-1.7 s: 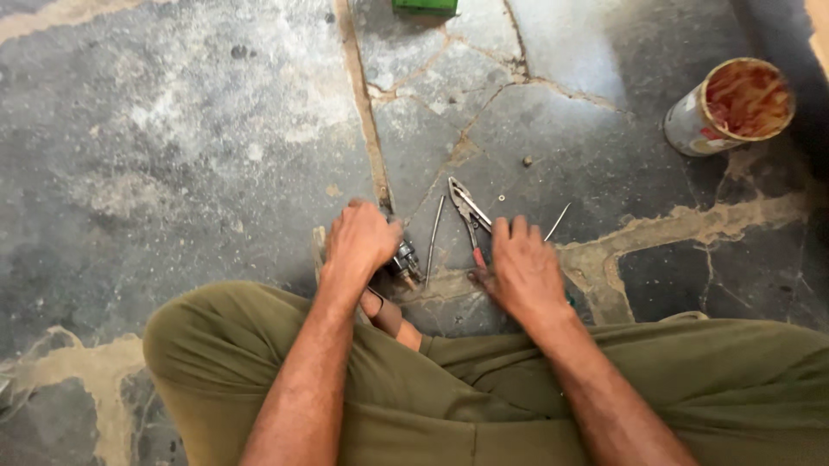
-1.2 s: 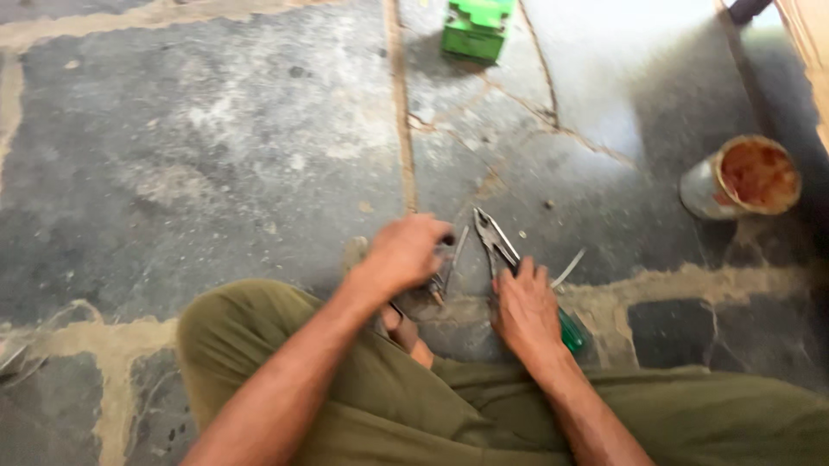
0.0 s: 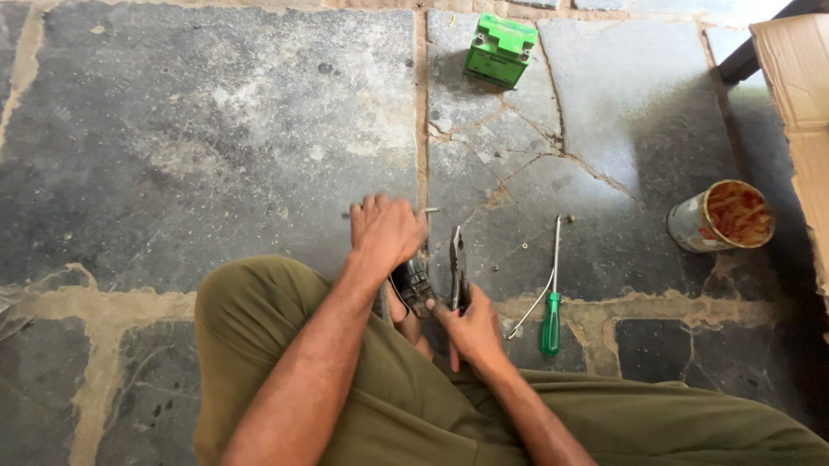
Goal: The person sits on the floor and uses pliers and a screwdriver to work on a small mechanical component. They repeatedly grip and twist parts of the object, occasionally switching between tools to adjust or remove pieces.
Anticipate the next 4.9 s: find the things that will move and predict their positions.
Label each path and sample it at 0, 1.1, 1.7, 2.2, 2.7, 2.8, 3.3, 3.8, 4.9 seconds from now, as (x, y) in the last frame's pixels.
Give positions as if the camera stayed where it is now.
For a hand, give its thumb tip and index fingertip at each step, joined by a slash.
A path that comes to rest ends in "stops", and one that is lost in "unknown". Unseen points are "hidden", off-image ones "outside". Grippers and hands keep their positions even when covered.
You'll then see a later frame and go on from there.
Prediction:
pliers with one red handle: (457, 267) (532, 248) (529, 247) (530, 248) (531, 248) (542, 246) (556, 219) (663, 224) (562, 226)
black cylindrical component with two studs: (412, 285) (488, 262) (489, 262) (489, 263) (486, 264) (488, 261) (487, 259) (484, 260) (474, 252)
thin straight metal rod: (417, 211) (493, 223) (495, 227) (497, 230) (488, 227) (488, 231) (493, 231) (491, 231) (506, 253)
left hand: (422, 213)/(402, 215) (501, 238)/(502, 234) (504, 238)/(514, 229) (505, 240)/(514, 231) (491, 245)/(494, 232) (491, 247)/(495, 234) (484, 248)/(495, 232) (485, 246)/(496, 232) (487, 261)/(505, 247)
right hand: (437, 308)/(451, 307) (495, 264)/(506, 268) (496, 262)/(505, 262) (497, 263)/(504, 262) (500, 261)/(506, 267) (516, 250)/(519, 258) (579, 252)/(552, 229) (651, 247)/(642, 203) (552, 269)/(584, 214)

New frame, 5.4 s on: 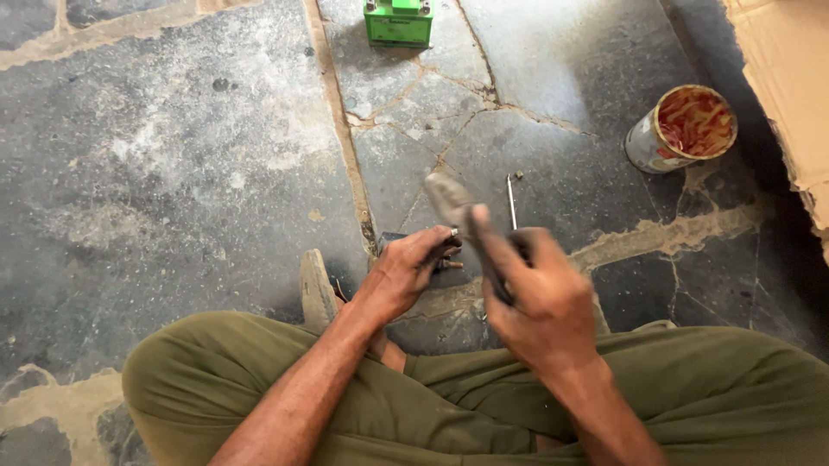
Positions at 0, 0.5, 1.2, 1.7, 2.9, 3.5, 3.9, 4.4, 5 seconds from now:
pliers with one red handle: (471, 228) (487, 226) (460, 234) (459, 234) (473, 253) (521, 236) (520, 236) (514, 240) (487, 249)
black cylindrical component with two studs: (421, 251) (425, 250) (433, 257) (432, 257) (422, 253) (435, 260) stops
thin straight metal rod: (452, 237) (458, 248) (434, 226) (440, 231) hidden (432, 228) (434, 228) (432, 228) (438, 232)
right hand: (493, 269)/(480, 210) (496, 266)/(513, 202) (451, 273)/(469, 255) (449, 273)/(467, 255) (490, 285)/(488, 212) (512, 264)/(548, 194) (509, 265)/(543, 196) (504, 269)/(537, 198) (491, 290)/(497, 212)

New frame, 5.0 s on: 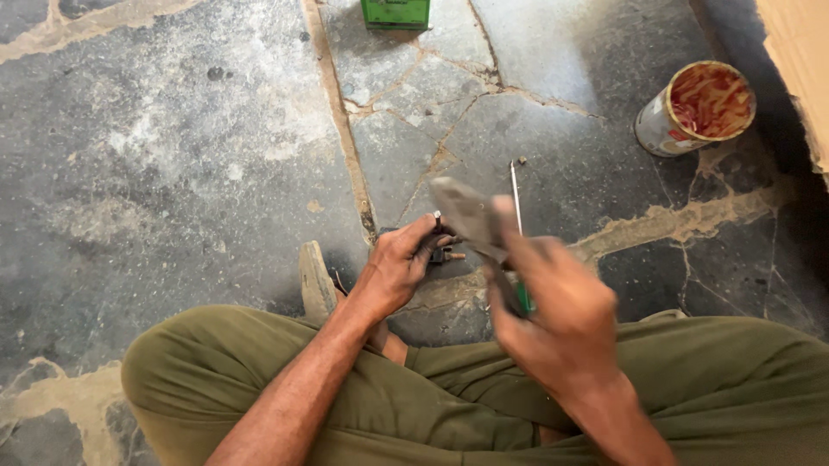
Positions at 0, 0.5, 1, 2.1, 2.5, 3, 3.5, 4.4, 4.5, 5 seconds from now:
pliers with one red handle: (484, 242) (506, 226) (492, 229) (502, 225) (498, 223) (523, 250) (497, 228) (491, 224) (491, 224) (523, 248)
thin straight metal rod: (438, 224) (423, 215) (432, 222) (425, 215) (429, 218) (434, 220) (428, 223) (429, 222) (430, 223) (436, 223)
right hand: (490, 284)/(493, 203) (510, 265)/(529, 188) (497, 269)/(515, 194) (501, 263)/(523, 189) (499, 263)/(523, 188) (498, 262)/(551, 192) (499, 265)/(520, 188) (492, 266)/(514, 192) (493, 267)/(513, 191) (507, 270)/(559, 199)

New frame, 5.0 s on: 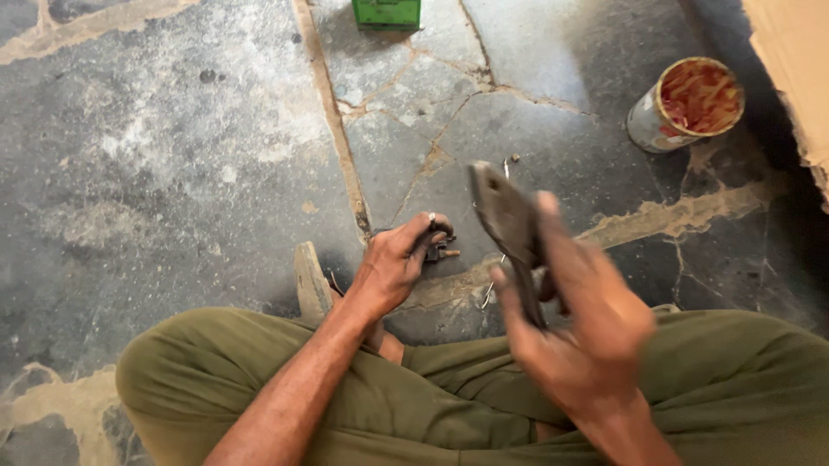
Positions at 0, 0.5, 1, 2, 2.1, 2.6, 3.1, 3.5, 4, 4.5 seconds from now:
pliers with one red handle: (517, 246) (485, 224) (483, 227) (467, 228) (483, 226) (488, 235) (473, 241) stops
black cylindrical component with two studs: (431, 249) (430, 249) (429, 251) (430, 246) (431, 248) (415, 249) (424, 250) (420, 254) (421, 253) (429, 248)
thin straight metal rod: (431, 224) (418, 220) (420, 220) (426, 218) (424, 219) (382, 187) (396, 215) stops
left hand: (432, 235)/(440, 220) (428, 230)/(431, 220) (433, 232)/(435, 220) (431, 233)/(436, 223) (434, 231)/(436, 219) (394, 200)/(390, 188) (442, 280)/(428, 228) (431, 288)/(429, 235) (432, 291)/(433, 239) (432, 285)/(428, 231)
right hand: (502, 268)/(551, 197) (490, 268)/(505, 195) (485, 266)/(505, 194) (479, 274)/(490, 203) (485, 266)/(510, 191) (487, 265)/(508, 219) (487, 271)/(486, 239) (448, 266)/(441, 245) (444, 265)/(439, 250) (455, 256)/(452, 233)

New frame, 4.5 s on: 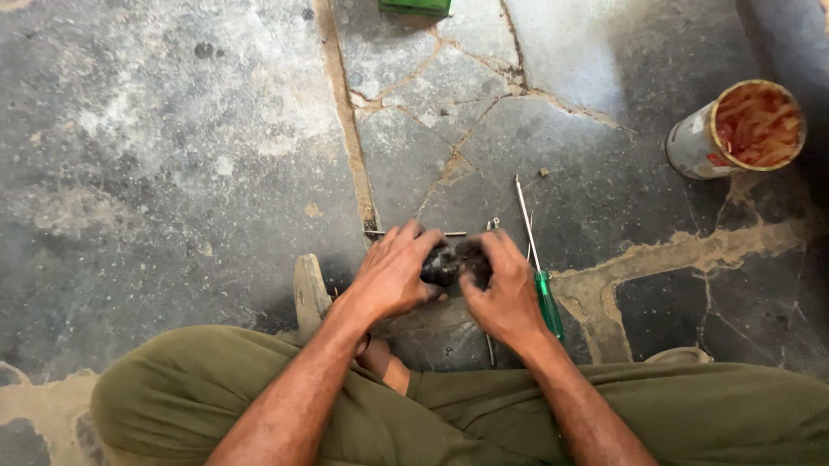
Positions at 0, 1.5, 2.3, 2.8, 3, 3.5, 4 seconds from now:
green-handled screwdriver: (536, 263) (540, 255) (473, 335) (473, 332) (477, 327) stops
black cylindrical component with two studs: (443, 265) (415, 224) (416, 233) (419, 234) (419, 233) (427, 228) (431, 230)
left hand: (438, 300)/(438, 240) (457, 239)/(420, 189) (459, 238)/(425, 205) (459, 236)/(430, 208) (459, 235)/(430, 204) (461, 235)/(429, 191) (449, 244)/(432, 199)
right hand: (468, 273)/(467, 248) (548, 271)/(567, 251) (487, 386)/(485, 331) (492, 400)/(477, 326) (490, 391)/(490, 328) (491, 373)/(493, 317) (490, 380)/(485, 314)

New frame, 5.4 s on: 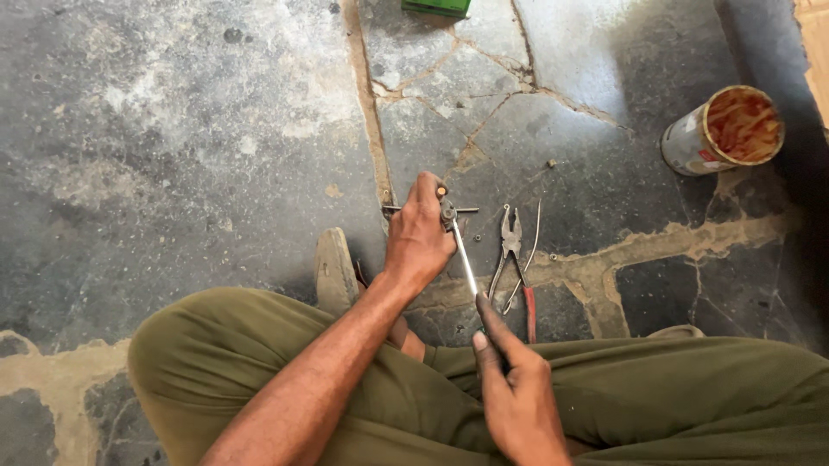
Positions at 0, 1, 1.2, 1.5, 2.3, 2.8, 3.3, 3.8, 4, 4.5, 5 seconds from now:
green-handled screwdriver: (477, 295) (486, 295) (480, 284) (479, 282) (476, 283) (469, 291) (486, 280) (499, 274) (497, 276) stops
black cylindrical component with two studs: (446, 210) (410, 197) (409, 197) (412, 203) (411, 204) (414, 204) (413, 200) (416, 201) (418, 204) stops
left hand: (458, 217)/(436, 190) (421, 217)/(424, 179) (429, 227)/(419, 188) (429, 231)/(423, 194) (418, 228)/(423, 198) (424, 231)/(424, 200) (447, 230)/(430, 180) (445, 227)/(402, 184) (452, 226)/(408, 184) (453, 221)/(422, 187) (457, 224)/(427, 192)
right hand: (476, 333)/(483, 287) (496, 333)/(495, 293) (494, 315)/(487, 272) (491, 313)/(482, 275) (490, 306)/(480, 273) (490, 305)/(465, 290) (498, 299)/(492, 272) (515, 305)/(502, 265) (511, 306)/(499, 263) (510, 315)/(495, 266) (507, 311)/(495, 263)

